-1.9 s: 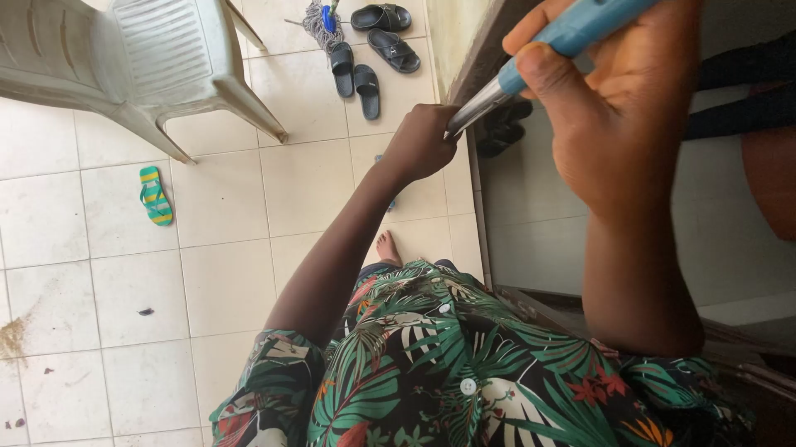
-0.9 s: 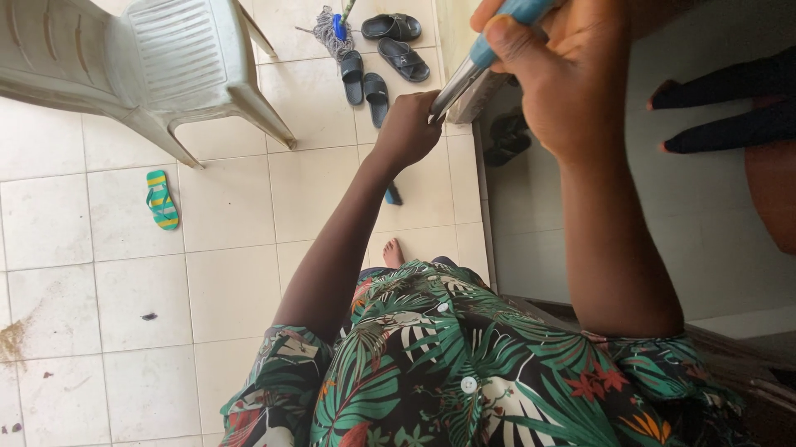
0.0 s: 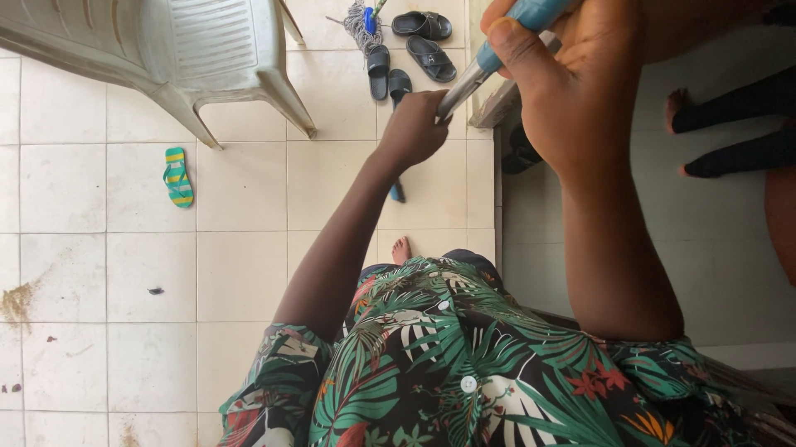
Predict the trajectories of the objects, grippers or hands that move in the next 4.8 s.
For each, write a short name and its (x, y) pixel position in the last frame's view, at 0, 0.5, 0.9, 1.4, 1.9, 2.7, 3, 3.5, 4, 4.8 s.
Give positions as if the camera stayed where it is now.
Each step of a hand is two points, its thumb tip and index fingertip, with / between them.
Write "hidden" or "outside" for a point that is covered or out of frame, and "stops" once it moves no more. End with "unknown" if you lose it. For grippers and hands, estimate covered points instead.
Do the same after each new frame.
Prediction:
broom with metal pole and blue grip: (453, 102) (467, 104) (556, 98) (602, 80) (584, 94) (578, 94) (586, 93) (555, 83) (576, 62) (601, 60)
left hand: (440, 122)/(443, 115) (443, 123)/(450, 119) (531, 123)/(534, 117) (571, 111)/(578, 98) (567, 124)/(565, 111) (538, 120)/(539, 104) (553, 117)/(554, 106) (521, 115)/(518, 105) (546, 101)/(544, 92) (558, 96)/(564, 80)
right hand: (493, 19)/(518, 22) (576, 33)/outside (635, 43)/(692, 5) (645, 33)/outside (634, 92)/(673, 50) (636, 84)/(677, 44) (665, 68)/(714, 26) (627, 57)/(664, 9) (632, 42)/outside outside

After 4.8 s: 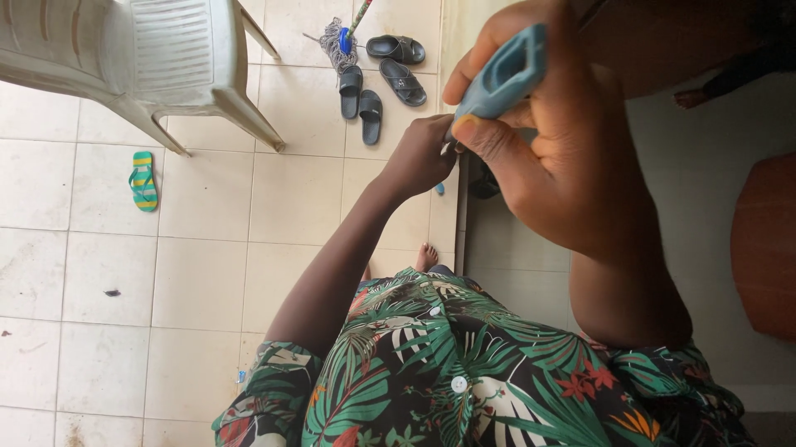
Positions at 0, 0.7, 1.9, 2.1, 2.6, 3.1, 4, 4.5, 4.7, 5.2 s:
broom with metal pole and blue grip: (454, 134) (437, 144) (372, 170) (355, 166) (306, 168) (327, 178) (325, 216) (315, 219) (308, 221) (319, 256)
left hand: (456, 150)/(461, 136) (428, 159)/(438, 149) (396, 171)/(404, 159) (390, 161)/(393, 147) (338, 169)/(339, 164) (366, 172)/(372, 166) (351, 200)/(356, 195) (336, 201)/(341, 200) (320, 209)/(329, 204) (353, 225)/(353, 226)
right hand: (453, 113)/(476, 61) (471, 115)/(494, 80) (340, 164)/(347, 152) (292, 160)/(293, 142) (228, 162)/(223, 143) (236, 181)/(233, 162) (278, 249)/(273, 245) (251, 240)/(253, 225) (266, 243)/(273, 238) (251, 307)/(248, 298)

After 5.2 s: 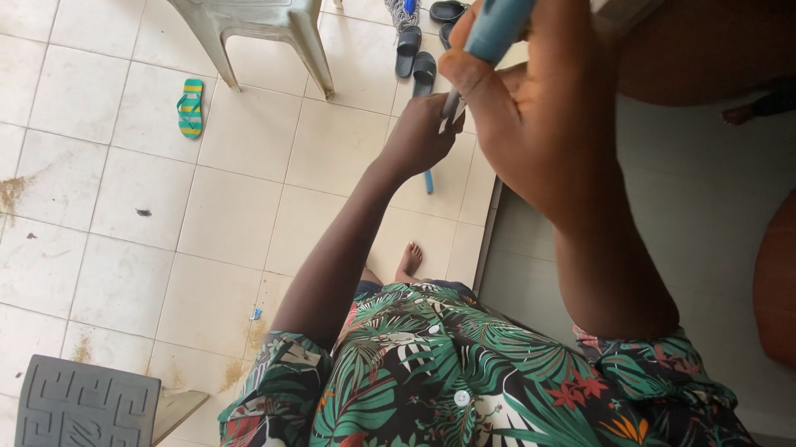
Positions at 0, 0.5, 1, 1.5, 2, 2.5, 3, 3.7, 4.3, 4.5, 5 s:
broom with metal pole and blue grip: (450, 110) (393, 109) (356, 135) (313, 160) (320, 159) (327, 158) (328, 140) (392, 86) (377, 47) (364, 60) (315, 138)
left hand: (450, 125)/(452, 124) (398, 124)/(397, 124) (376, 149)/(381, 126) (343, 172)/(347, 157) (355, 170)/(355, 151) (364, 168)/(366, 153) (356, 152)/(361, 130) (415, 114)/(416, 107) (386, 84)/(388, 68) (377, 98)/(372, 78) (345, 158)/(332, 139)
right hand: (466, 60)/(485, 29) (398, 43)/(425, 25) (364, 113)/(377, 57) (265, 111)/(275, 99) (279, 140)/(293, 111) (273, 127)/(264, 92) (315, 109)/(322, 74) outside outside outside (281, 72)/outside

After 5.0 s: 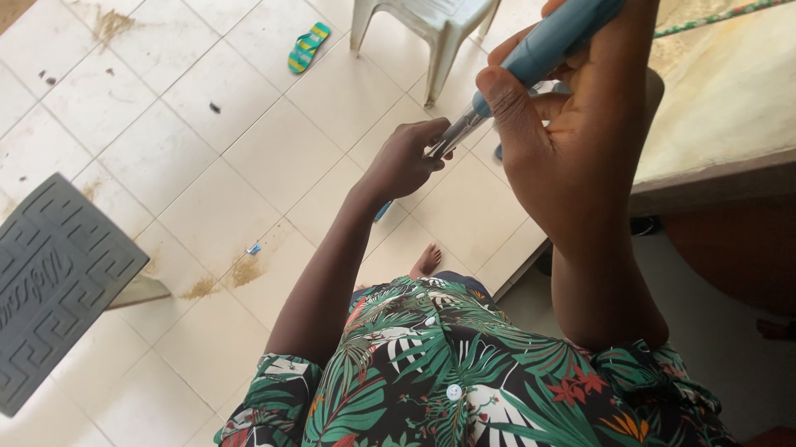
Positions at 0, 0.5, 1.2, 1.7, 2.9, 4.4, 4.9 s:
broom with metal pole and blue grip: (450, 138) (331, 207) (249, 260) (246, 276) (226, 274) (280, 260) (259, 283)
left hand: (442, 165)/(443, 144) (362, 213)/(362, 197) (301, 247)/(298, 234) (295, 266)/(289, 264) (281, 254)/(270, 244) (312, 252)/(305, 247) (290, 246)/(285, 247)
right hand: (498, 76)/(565, 6) (324, 190)/(329, 125) (210, 269)/(185, 243) (190, 252)/(164, 223) (150, 285)/(120, 252) (204, 227)/(210, 211) (174, 347)/(157, 326)

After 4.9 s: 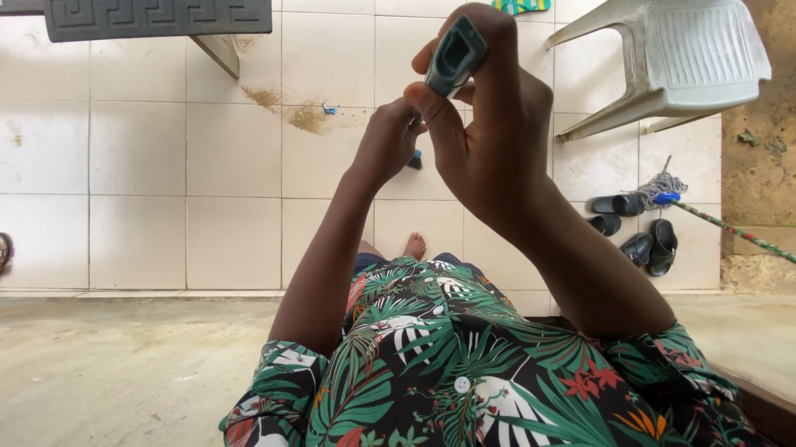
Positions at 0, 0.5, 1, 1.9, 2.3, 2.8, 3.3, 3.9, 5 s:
broom with metal pole and blue grip: (419, 117) (375, 92) (291, 91) (230, 59) (195, 76) (184, 65) (156, 50) (146, 20) outside
left hand: (424, 122)/(420, 119) (395, 110)/(395, 98) (311, 117)/(312, 112) (292, 90)/(287, 75) (238, 99)/(236, 94) (255, 84)/(249, 71) (241, 65)/(228, 51) (208, 51)/(202, 45) outside
right hand: (406, 80)/(446, 42) (429, 9)/outside (271, 4)/outside outside outside outside outside outside outside

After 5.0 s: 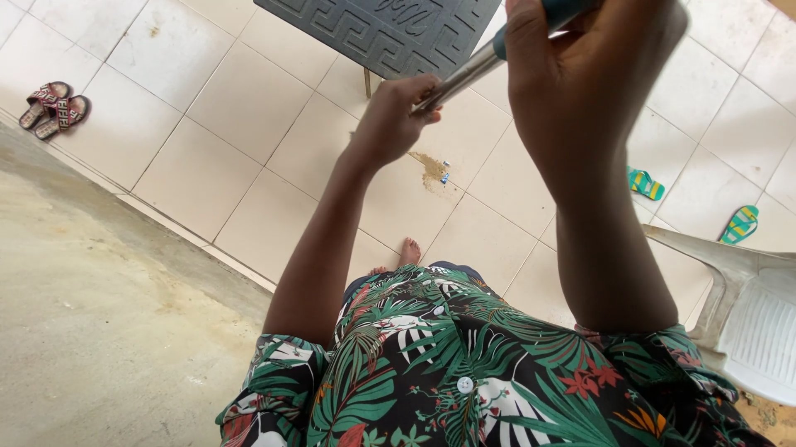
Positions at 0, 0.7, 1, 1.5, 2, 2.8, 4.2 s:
broom with metal pole and blue grip: (437, 97) (456, 99) (453, 96) (345, 52) (302, 15) (337, 6) (400, 12)
left hand: (442, 110)/(436, 104) (461, 118)/(464, 106) (463, 119)/(460, 112) (375, 81)/(369, 80) (334, 45)/(348, 26) (367, 48)/(368, 38) (407, 51)/(412, 46)
right hand: (532, 1)/outside (494, 16)/(514, 1) (492, 3)/outside outside outside outside outside

